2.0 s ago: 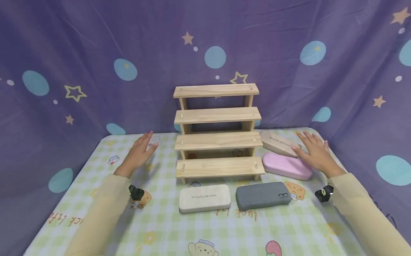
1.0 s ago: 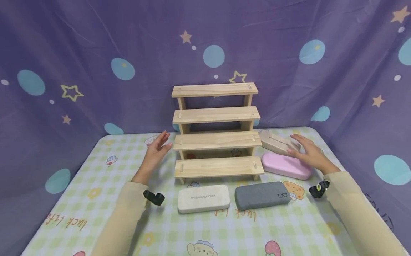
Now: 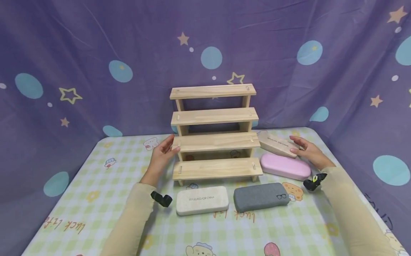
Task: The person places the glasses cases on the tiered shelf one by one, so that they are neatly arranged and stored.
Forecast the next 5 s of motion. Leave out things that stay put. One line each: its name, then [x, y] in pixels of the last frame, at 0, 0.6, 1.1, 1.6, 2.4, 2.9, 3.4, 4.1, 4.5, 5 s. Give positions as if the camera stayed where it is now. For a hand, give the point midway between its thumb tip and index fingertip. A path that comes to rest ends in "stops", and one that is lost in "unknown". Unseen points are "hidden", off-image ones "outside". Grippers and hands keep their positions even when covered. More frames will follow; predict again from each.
beige glasses case: [278, 144] [278, 143] [278, 143] [278, 143] [280, 143] [288, 140] [284, 133] [287, 116] [289, 105] [284, 97]
right hand: [286, 143] [285, 146] [283, 146] [282, 147] [286, 146] [295, 141] [292, 134] [295, 118] [297, 107] [293, 99]

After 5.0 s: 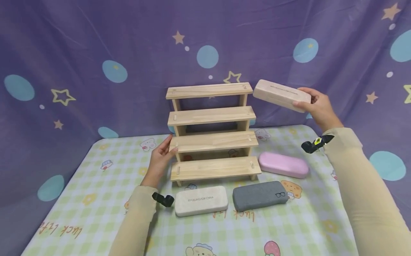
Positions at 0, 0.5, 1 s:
beige glasses case: [281, 95] [268, 89] [243, 84]
right hand: [290, 97] [276, 90] [251, 83]

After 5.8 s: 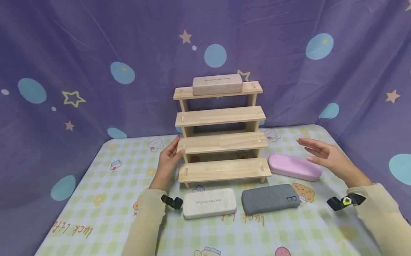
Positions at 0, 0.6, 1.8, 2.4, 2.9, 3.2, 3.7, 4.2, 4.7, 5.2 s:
pink glasses case: [295, 167] [295, 167] [295, 167] [294, 167] [294, 167] [295, 167] [297, 165] [300, 159] [300, 155] [300, 144]
right hand: [299, 150] [308, 165] [299, 164] [298, 166] [298, 167] [299, 168] [301, 166] [304, 161] [305, 157] [307, 146]

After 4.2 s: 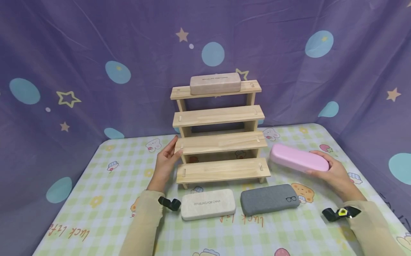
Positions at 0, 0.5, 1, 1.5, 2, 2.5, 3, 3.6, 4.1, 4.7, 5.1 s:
pink glasses case: [299, 159] [299, 155] [300, 144] [281, 128] [253, 120] [236, 113] [226, 108] [219, 109] stops
right hand: [303, 161] [304, 157] [307, 146] [286, 128] [258, 118] [241, 110] [231, 104] [224, 105] [225, 108] [225, 107] [230, 107]

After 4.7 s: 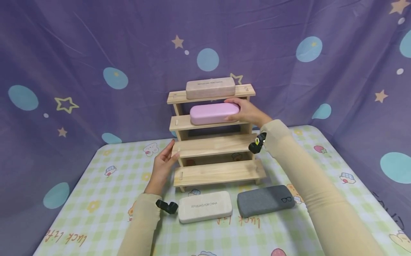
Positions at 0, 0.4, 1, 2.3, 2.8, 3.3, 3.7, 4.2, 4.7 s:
right hand: [220, 110] [226, 110] [252, 129] [275, 189] [273, 194] [272, 195] [271, 197] [272, 197] [273, 191]

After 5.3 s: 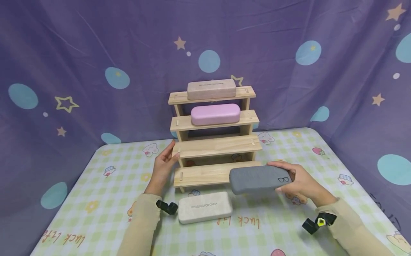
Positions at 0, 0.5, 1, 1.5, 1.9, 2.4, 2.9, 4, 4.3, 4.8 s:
dark gray glasses case: [260, 179] [255, 165] [244, 154] [233, 147] [224, 146] [220, 142] [217, 143] [214, 144] stops
right hand: [267, 175] [262, 163] [252, 152] [239, 145] [230, 142] [226, 138] [223, 138] [219, 140] [218, 140] [228, 143]

